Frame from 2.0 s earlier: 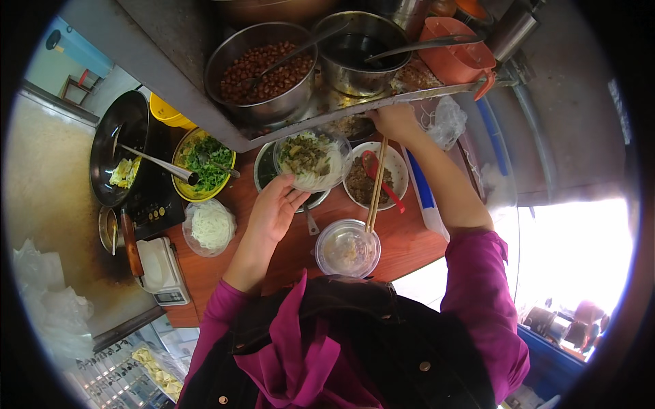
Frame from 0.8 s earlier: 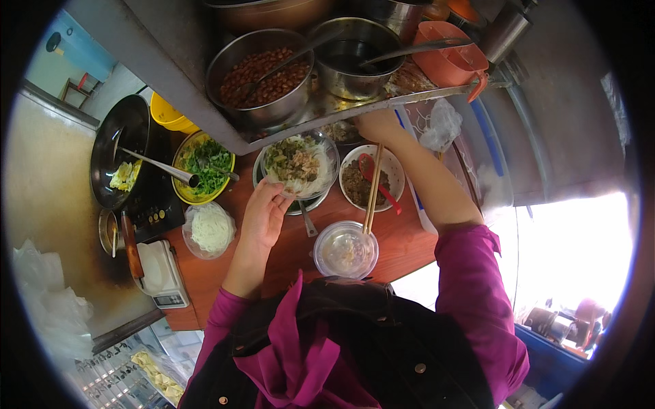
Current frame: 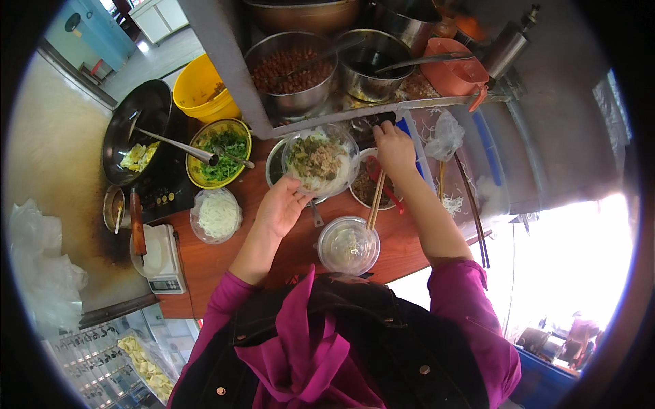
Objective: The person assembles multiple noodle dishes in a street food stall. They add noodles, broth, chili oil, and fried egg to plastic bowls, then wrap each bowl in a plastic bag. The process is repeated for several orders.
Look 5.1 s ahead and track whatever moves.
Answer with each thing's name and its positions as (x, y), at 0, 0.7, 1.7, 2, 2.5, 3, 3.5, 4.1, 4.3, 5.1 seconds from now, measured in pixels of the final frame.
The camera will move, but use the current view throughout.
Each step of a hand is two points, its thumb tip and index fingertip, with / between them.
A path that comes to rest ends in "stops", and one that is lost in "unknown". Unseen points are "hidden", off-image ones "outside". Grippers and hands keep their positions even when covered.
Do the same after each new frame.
clear plastic bowl of noodles with toppings: (319, 161) (333, 238) (541, 323) (551, 314) (573, 314) (581, 317) (580, 317) (582, 312) (582, 316) (565, 337)
left hand: (293, 181)/(301, 170) (301, 266)/(306, 234) (541, 319)/(539, 315) (554, 307)/(550, 306) (577, 306)/(572, 309) (585, 311)/(582, 311) (583, 311)/(581, 311) (585, 309)/(583, 309) (586, 312)/(583, 313) (569, 331)/(566, 333)
right hand: (382, 142)/(378, 129) (373, 233)/(372, 236) (538, 346)/(534, 341) (534, 354)/(531, 351) (443, 372)/(442, 370) (529, 351)/(529, 351) (555, 338)/(554, 336) (560, 347)/(562, 341) (559, 346)/(559, 346) (565, 344)/(563, 345)

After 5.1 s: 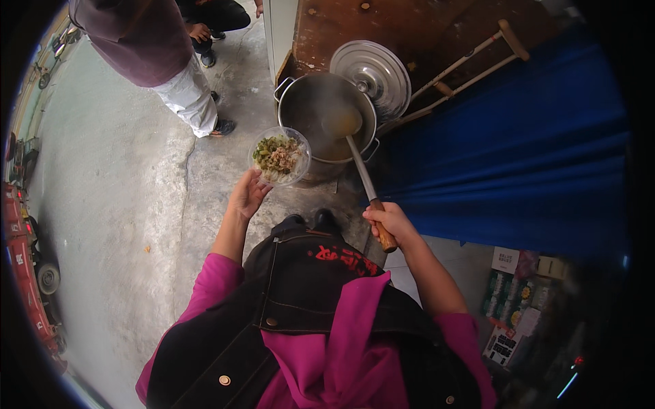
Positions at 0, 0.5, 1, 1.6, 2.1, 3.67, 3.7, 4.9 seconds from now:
clear plastic bowl of noodles with toppings: (279, 156) (292, 142) (298, 139) (299, 140) (299, 140) (467, 335) (469, 337) (502, 380)
long soup ladle with wooden handle: (360, 167) (378, 184) (368, 187) (368, 181) (372, 181) hidden hidden hidden
left hand: (257, 171)/(262, 167) (273, 155)/(276, 149) (279, 150)/(281, 148) (280, 151)/(282, 148) (277, 151)/(282, 148) (470, 329)/(465, 327) (474, 332)/(469, 330) (509, 373)/(504, 375)
right hand: (364, 213)/(369, 213) (404, 251)/(400, 246) (403, 278)/(402, 266) (395, 278)/(398, 263) (409, 266)/(400, 257) (462, 349)/(458, 343) (464, 350)/(460, 345) (497, 388)/(496, 388)

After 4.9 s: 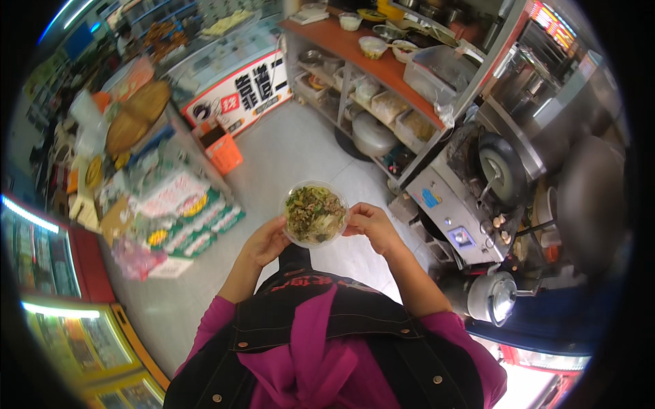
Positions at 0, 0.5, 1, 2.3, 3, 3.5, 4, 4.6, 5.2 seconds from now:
clear plastic bowl of noodles with toppings: (314, 214) (330, 70) (358, 7) (398, 5) outside outside stops
left hand: (282, 219)/(296, 214) (308, 65)/(316, 72) (342, 5)/(347, 10) outside/(389, 5) outside outside outside stops
right hand: (347, 217)/(346, 217) (364, 65)/(362, 71) (422, 3)/(424, 4) (452, 8)/(457, 12) (460, 7)/(467, 9) (460, 10)/(466, 15) (465, 0)/(469, 1) stops

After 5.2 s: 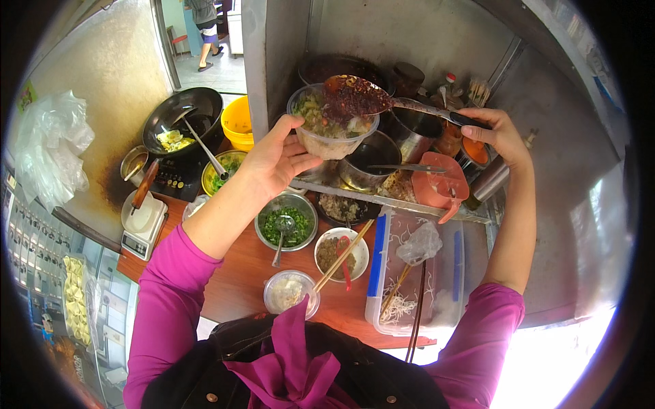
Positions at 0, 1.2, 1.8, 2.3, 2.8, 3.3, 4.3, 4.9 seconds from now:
clear plastic bowl of noodles with toppings: (332, 121) (332, 118) (332, 118) (332, 117) (332, 117) (331, 142) (198, 281) (141, 263)
large chili spoon with black handle: (401, 103) (401, 95) (402, 96) (401, 96) (402, 98) (394, 80) hidden hidden
long steel wok ladle: (202, 143) (202, 143) (202, 143) (202, 143) (202, 143) (202, 143) (202, 143) (191, 132)
left hand: (301, 117)/(310, 129) (302, 115)/(309, 128) (301, 115)/(308, 127) (302, 115)/(308, 126) (301, 114)/(309, 127) (288, 145)/(302, 150) (182, 301)/(190, 294) (122, 274)/(133, 266)
right hand: (464, 133)/(459, 117) (465, 127)/(460, 106) (464, 128)/(460, 111) (464, 127)/(459, 109) (465, 129)/(460, 113) (436, 99)/(434, 95) (214, 213)/(204, 200) (207, 154)/(215, 144)

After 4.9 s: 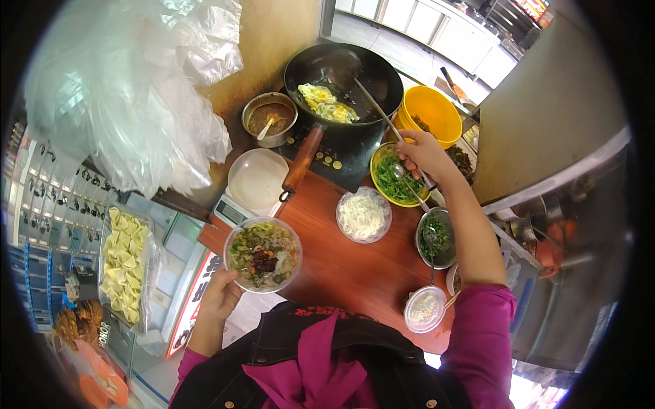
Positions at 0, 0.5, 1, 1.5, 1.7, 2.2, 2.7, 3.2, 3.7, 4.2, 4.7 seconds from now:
clear plastic bowl of noodles with toppings: (263, 255) (251, 227) (242, 225) (237, 223) (235, 220) (232, 218) (231, 219) (234, 215) (236, 197) (248, 175) (278, 132)
long steel wok ladle: (381, 112) (359, 119) (364, 129) (359, 123) (358, 121) (356, 122) (359, 124) (342, 140) (331, 145) (338, 147) (386, 123)
fried egg: (316, 97) (310, 97) (306, 96) (306, 83) (302, 75) (303, 74) (313, 77) (308, 81) (305, 82) (307, 87) (329, 61)
left hand: (235, 270)/(243, 254) (223, 242)/(231, 224) (216, 242)/(225, 225) (213, 241)/(221, 224) (211, 240)/(222, 224) (206, 239)/(219, 225) (206, 241)/(219, 226) (208, 237)/(222, 223) (207, 218)/(225, 205) (214, 195)/(232, 185) (247, 149)/(255, 146)
right hand: (398, 149)/(397, 135) (387, 147)/(378, 145) (404, 154)/(391, 157) (393, 142)/(376, 145) (394, 140)/(375, 140) (391, 141)/(372, 141) (381, 145)/(370, 147) (354, 180)/(350, 177) (340, 197)/(342, 179) (349, 189)/(345, 177) (429, 194)/(413, 179)

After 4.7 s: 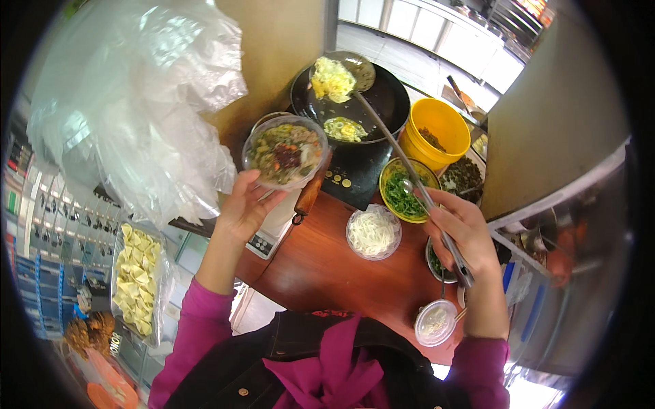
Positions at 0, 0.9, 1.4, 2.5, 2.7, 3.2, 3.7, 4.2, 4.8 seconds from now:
clear plastic bowl of noodles with toppings: (286, 152) (311, 123) (315, 119) (348, 302) (351, 298) (355, 291) (354, 293) (354, 296) (367, 307)
long steel wok ladle: (391, 141) (382, 178) (403, 139) (382, 157) (388, 159) stops
fried egg: (333, 80) (308, 107) (320, 113) (353, 301) (356, 297) (360, 291) (357, 293) (358, 294) (370, 302)
left hand: (255, 171)/(264, 166) (285, 135)/(288, 132) (287, 132)/(294, 128) (314, 306)/(324, 298) (320, 305)/(327, 297) (328, 291)/(329, 286) (329, 290)/(330, 285) (314, 301)/(315, 293) (332, 315)/(340, 305)
right hand: (434, 211)/(419, 196) (440, 284)/(438, 250) (451, 260)/(449, 224) (430, 202)/(432, 182) (513, 243)/(513, 215) unknown

